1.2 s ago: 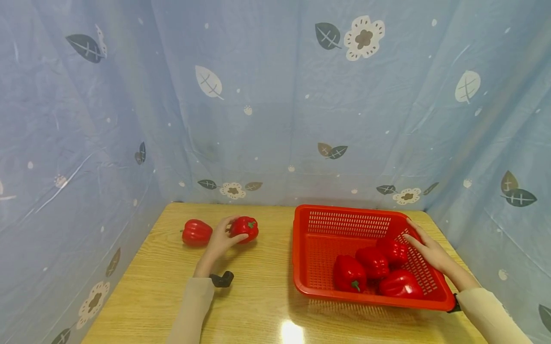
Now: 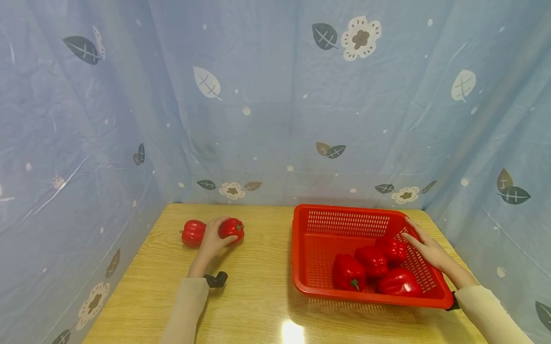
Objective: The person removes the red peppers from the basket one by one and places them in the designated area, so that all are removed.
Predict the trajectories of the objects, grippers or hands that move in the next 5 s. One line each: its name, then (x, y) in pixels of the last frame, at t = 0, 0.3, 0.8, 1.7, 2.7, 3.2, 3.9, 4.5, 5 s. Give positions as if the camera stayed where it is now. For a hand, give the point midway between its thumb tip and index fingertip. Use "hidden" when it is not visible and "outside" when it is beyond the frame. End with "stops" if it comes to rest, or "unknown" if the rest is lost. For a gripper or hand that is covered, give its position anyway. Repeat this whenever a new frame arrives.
left hand: (233, 228) (233, 227) (234, 227) (242, 225) (253, 223) (266, 223) (280, 219) (294, 217) (311, 221)

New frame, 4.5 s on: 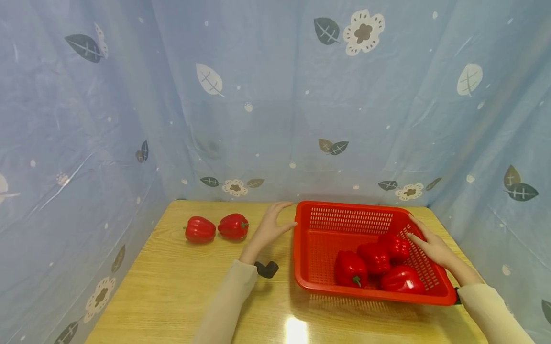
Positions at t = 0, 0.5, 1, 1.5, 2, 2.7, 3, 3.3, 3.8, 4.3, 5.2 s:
left hand: (296, 214) (313, 217) (328, 224) (343, 240) (351, 253) (346, 250) (353, 248) (362, 248) (366, 254) (363, 255) (357, 261)

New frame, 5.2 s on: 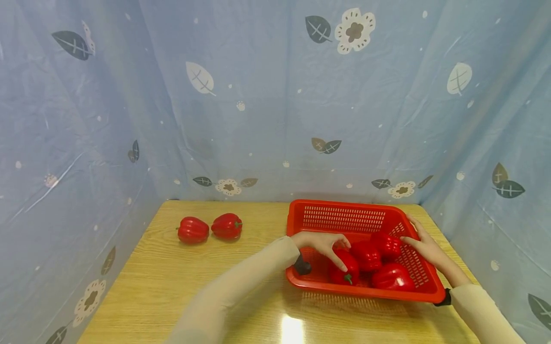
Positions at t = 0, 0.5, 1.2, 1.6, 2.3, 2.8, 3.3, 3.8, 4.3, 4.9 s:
red bell pepper: (343, 268) (344, 267) (348, 262) (349, 260) (347, 253) (339, 244) (326, 235) (311, 229) (298, 225) (282, 223)
left hand: (350, 260) (350, 263) (352, 256) (353, 253) (348, 245) (338, 237) (323, 227) (308, 221) (295, 218) (277, 217)

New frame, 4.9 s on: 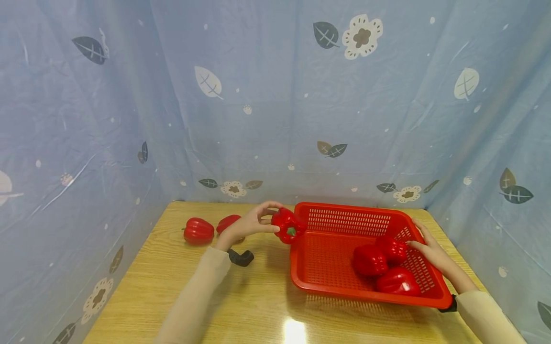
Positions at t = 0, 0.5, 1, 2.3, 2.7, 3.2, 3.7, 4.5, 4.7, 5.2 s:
red bell pepper: (288, 226) (275, 226) (264, 230) (234, 243) (224, 248) (213, 251) (204, 252) (196, 252) stops
left hand: (283, 219) (270, 220) (258, 223) (228, 239) (218, 244) (206, 248) (197, 249) (190, 249) stops

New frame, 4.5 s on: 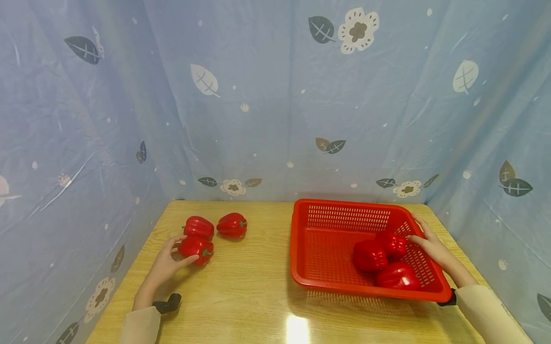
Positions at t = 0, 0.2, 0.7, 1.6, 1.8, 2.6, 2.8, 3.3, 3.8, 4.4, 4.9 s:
left hand: (190, 248) (191, 248) (192, 247) (196, 237) (201, 234) (223, 225) (229, 224) (249, 222) (266, 218) (280, 216) (293, 212)

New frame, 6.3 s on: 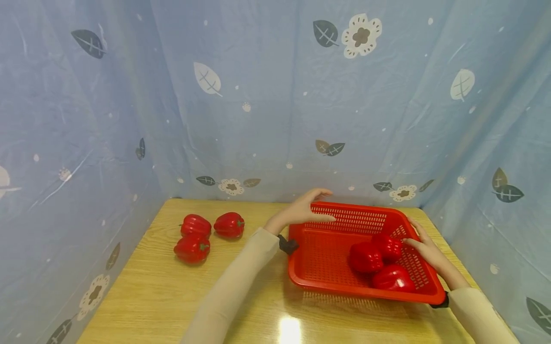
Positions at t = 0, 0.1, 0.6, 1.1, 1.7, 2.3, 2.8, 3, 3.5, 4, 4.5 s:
left hand: (336, 207) (340, 208) (359, 219) (374, 231) (375, 246) (371, 251) (371, 255) (370, 256) (372, 257) (370, 249) (367, 243)

